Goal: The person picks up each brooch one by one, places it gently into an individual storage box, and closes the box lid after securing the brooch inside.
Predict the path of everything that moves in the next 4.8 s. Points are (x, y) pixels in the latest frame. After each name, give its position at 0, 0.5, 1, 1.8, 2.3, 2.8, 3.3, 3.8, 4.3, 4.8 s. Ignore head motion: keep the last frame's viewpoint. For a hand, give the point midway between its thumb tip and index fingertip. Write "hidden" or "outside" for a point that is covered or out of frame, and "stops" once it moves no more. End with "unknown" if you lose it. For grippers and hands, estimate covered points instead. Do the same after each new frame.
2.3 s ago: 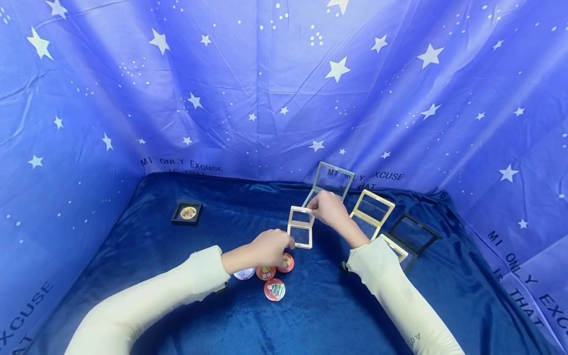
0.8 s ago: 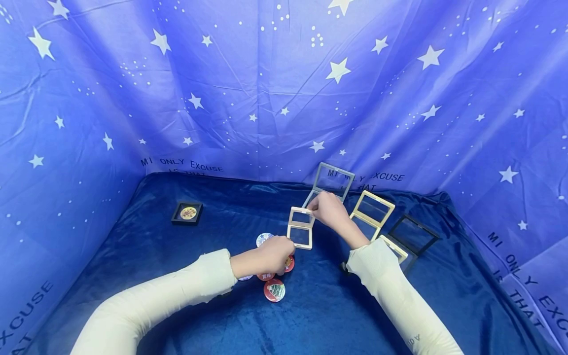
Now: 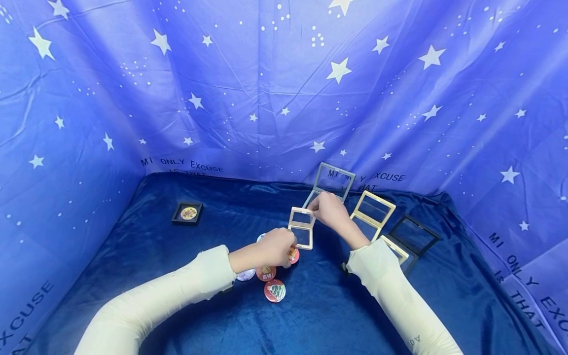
round red and gold brooch: (291, 255) (295, 237) (301, 232) stops
left hand: (298, 260) (304, 240) (308, 236) (310, 237) (311, 235) (312, 236) (312, 237) (311, 236) (313, 233) (307, 212)

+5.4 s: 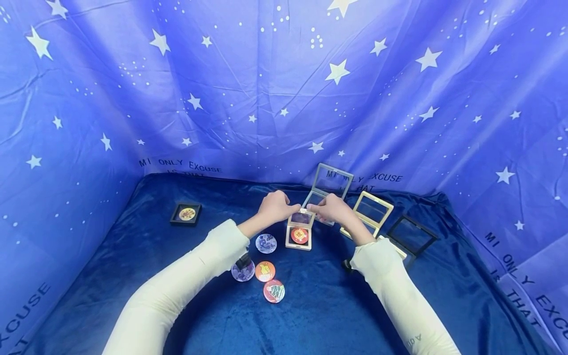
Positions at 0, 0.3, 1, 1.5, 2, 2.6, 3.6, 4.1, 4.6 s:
left hand: (302, 209) (299, 210) (301, 213) (302, 215) (301, 214) (298, 215) (297, 227) stops
right hand: (319, 213) (318, 213) (315, 216) (315, 218) (313, 218) (310, 217) (310, 226) stops

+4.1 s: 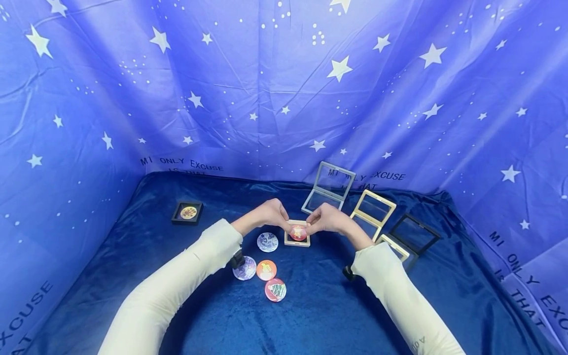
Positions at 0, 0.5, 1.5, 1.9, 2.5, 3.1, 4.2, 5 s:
left hand: (298, 228) (299, 229) (297, 234) (296, 236) (296, 237) stops
right hand: (312, 229) (311, 229) (312, 235) (315, 238) (315, 239) (313, 239) (311, 237) (314, 241)

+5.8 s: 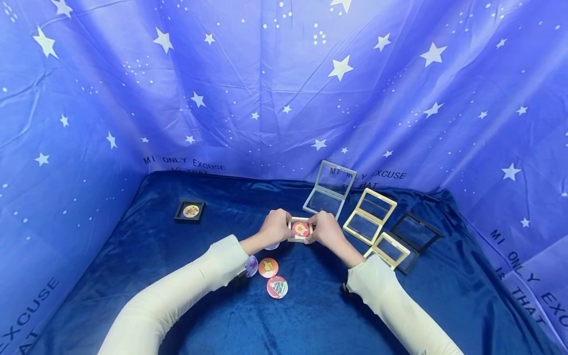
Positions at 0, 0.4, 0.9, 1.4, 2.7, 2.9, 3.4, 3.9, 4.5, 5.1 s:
small white display box: (301, 230) (301, 230) (300, 230) (300, 230) (300, 230) (301, 230) (300, 229) (295, 223) (272, 208) (249, 202)
round red and gold brooch: (301, 229) (301, 229) (301, 230) (300, 229) (301, 229) (301, 229) (300, 229) (296, 222) (273, 207) (249, 201)
small yellow display box: (385, 255) (385, 255) (385, 255) (385, 255) (382, 258) (383, 259) (381, 257) (375, 253) (344, 236) (324, 225)
left hand: (299, 234) (296, 232) (297, 232) (297, 232) (297, 233) (297, 233) (297, 232) (292, 225) (270, 208) (246, 200)
right hand: (315, 240) (316, 233) (342, 217) (382, 222) (408, 249) (409, 250) (410, 249) (400, 245) (367, 225) (344, 211)

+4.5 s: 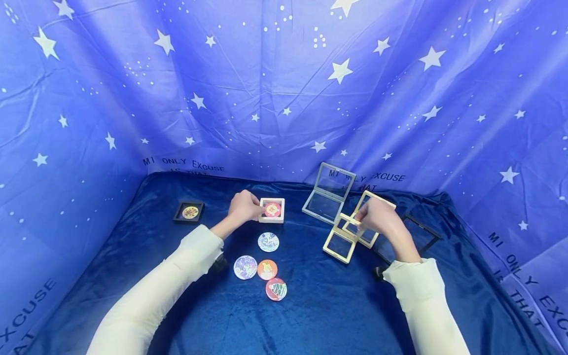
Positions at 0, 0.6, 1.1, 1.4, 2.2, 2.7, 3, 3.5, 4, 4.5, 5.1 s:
small white display box: (272, 210) (248, 203) (237, 205) (233, 208) (228, 211) stops
round red and gold brooch: (272, 209) (248, 202) (237, 204) (233, 207) (229, 210) stops
small yellow display box: (343, 238) (324, 227) (314, 228) (310, 231) (304, 232) stops
left hand: (270, 209) (245, 202) (234, 203) (230, 206) (225, 210) (221, 212) (220, 211) (220, 212) (226, 205) (267, 207) (291, 268)
right hand: (366, 227) (344, 213) (332, 214) (327, 216) (318, 217) stops

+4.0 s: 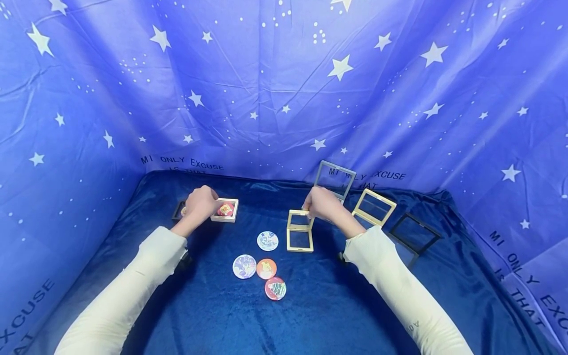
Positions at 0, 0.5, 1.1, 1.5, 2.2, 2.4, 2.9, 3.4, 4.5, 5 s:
round Christmas tree brooch: (275, 289) (275, 289) (275, 289) (276, 289) (280, 286) (282, 285) (287, 281) (290, 256) (296, 232) (298, 233)
left hand: (225, 204) (266, 206) (290, 268) (285, 291) (286, 292) (288, 291) (293, 286) (299, 262) (306, 236) (306, 238)

